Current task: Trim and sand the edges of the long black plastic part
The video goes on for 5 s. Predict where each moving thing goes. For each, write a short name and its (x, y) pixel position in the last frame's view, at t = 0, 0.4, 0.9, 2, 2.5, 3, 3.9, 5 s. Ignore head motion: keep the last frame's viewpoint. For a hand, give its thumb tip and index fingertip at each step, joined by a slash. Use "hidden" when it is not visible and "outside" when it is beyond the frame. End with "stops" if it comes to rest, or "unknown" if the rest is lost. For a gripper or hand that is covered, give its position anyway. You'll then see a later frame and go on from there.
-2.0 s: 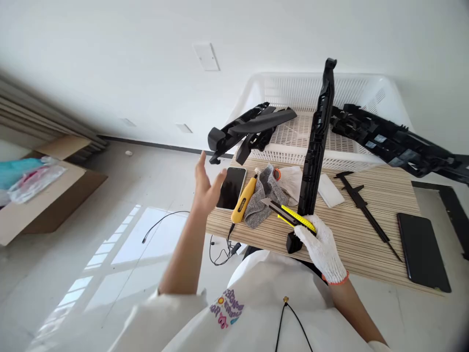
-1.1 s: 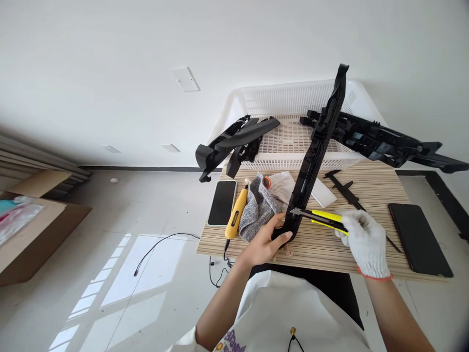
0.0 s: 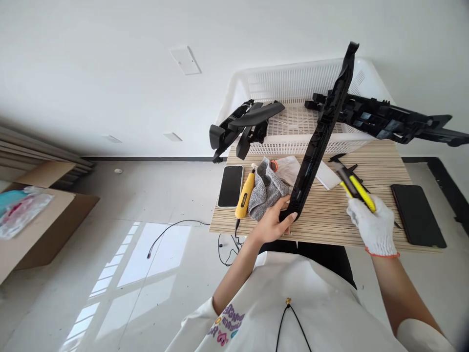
long black plastic part: (322, 133) (325, 135) (325, 131) (326, 132) (325, 128) (319, 130) (330, 129) (306, 122)
yellow utility knife: (329, 210) (335, 214) hidden (334, 203) (335, 203) (331, 208) (330, 200) (330, 205)
left hand: (296, 213)/(294, 197) (296, 214)/(296, 198) (296, 211)/(295, 197) (297, 211)/(294, 198) (297, 212)/(294, 198) (295, 211)/(292, 197) (300, 207)/(299, 188) (297, 202)/(295, 184)

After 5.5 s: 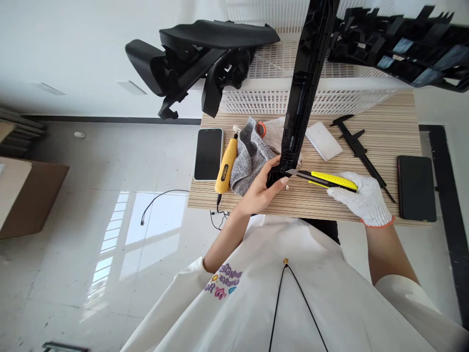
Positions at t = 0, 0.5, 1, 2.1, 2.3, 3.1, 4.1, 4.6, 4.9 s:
long black plastic part: (309, 59) (313, 53) (323, 32) (303, 67) (303, 69) (310, 67) (291, 59) (292, 74) (298, 77)
yellow utility knife: (326, 180) (324, 178) (318, 180) (312, 191) (311, 190) (315, 202) (316, 200) (311, 191) (313, 195)
left hand: (286, 180)/(285, 155) (286, 178)/(286, 154) (286, 182)/(283, 156) (286, 181)/(283, 156) (286, 181)/(284, 156) (290, 184)/(283, 153) (287, 180)/(278, 148) stops
right hand: (324, 189)/(327, 183) (325, 185)/(327, 185) (321, 185)/(329, 195) (306, 197)/(319, 206) (306, 197)/(320, 206) (306, 201)/(313, 210) (303, 189)/(307, 207) (303, 192)/(311, 204) (304, 195)/(310, 205)

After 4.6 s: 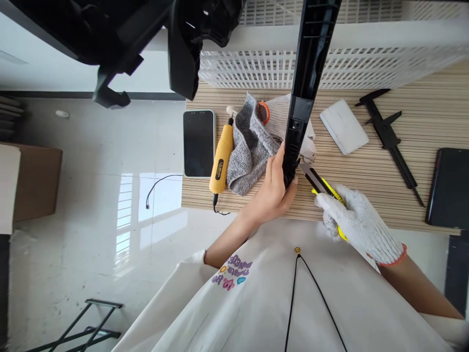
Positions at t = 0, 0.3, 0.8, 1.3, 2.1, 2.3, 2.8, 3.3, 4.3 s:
long black plastic part: (320, 15) (330, 20) (329, 28) (332, 39) outside outside (363, 14) (353, 21) outside
yellow utility knife: (325, 195) (327, 199) (328, 206) (328, 206) (326, 212) (325, 209) (326, 207) (327, 202) (333, 205)
left hand: (299, 182)/(288, 144) (299, 183)/(290, 147) (299, 184)/(292, 148) (298, 184)/(292, 148) (298, 185)/(295, 150) (297, 185)/(297, 149) (299, 183)/(297, 145) (297, 181)/(293, 142) (293, 182)/(289, 148)
right hand: (316, 195)/(324, 209) (317, 199)/(322, 209) (315, 201)/(320, 215) (314, 196)/(321, 217) (313, 203)/(323, 219) (314, 205)/(325, 219) (314, 202)/(326, 217) (313, 198)/(326, 214) (316, 196)/(328, 213)

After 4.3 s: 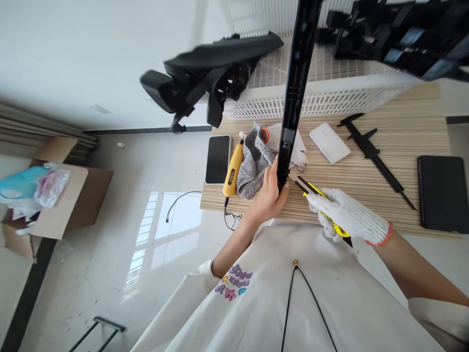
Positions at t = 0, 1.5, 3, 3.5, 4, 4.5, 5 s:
long black plastic part: (303, 44) (297, 55) (285, 68) (285, 64) (282, 69) (302, 79) (302, 76)

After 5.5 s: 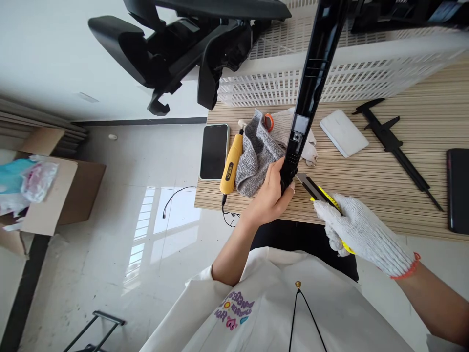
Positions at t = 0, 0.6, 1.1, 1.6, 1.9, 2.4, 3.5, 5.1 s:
long black plastic part: (325, 31) (318, 45) (309, 39) (309, 44) (304, 47) (304, 50) (309, 51) hidden

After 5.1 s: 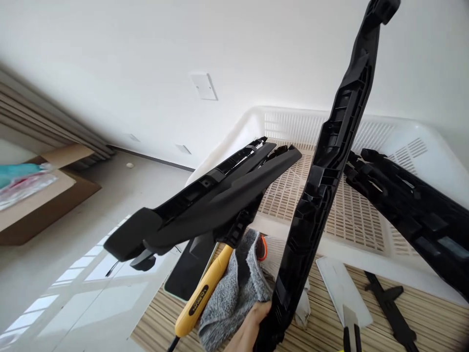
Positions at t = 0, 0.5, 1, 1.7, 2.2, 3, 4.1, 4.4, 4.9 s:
long black plastic part: hidden (306, 180) (317, 206) (327, 208) (322, 215) (323, 207) (299, 216) (299, 228) (306, 208)

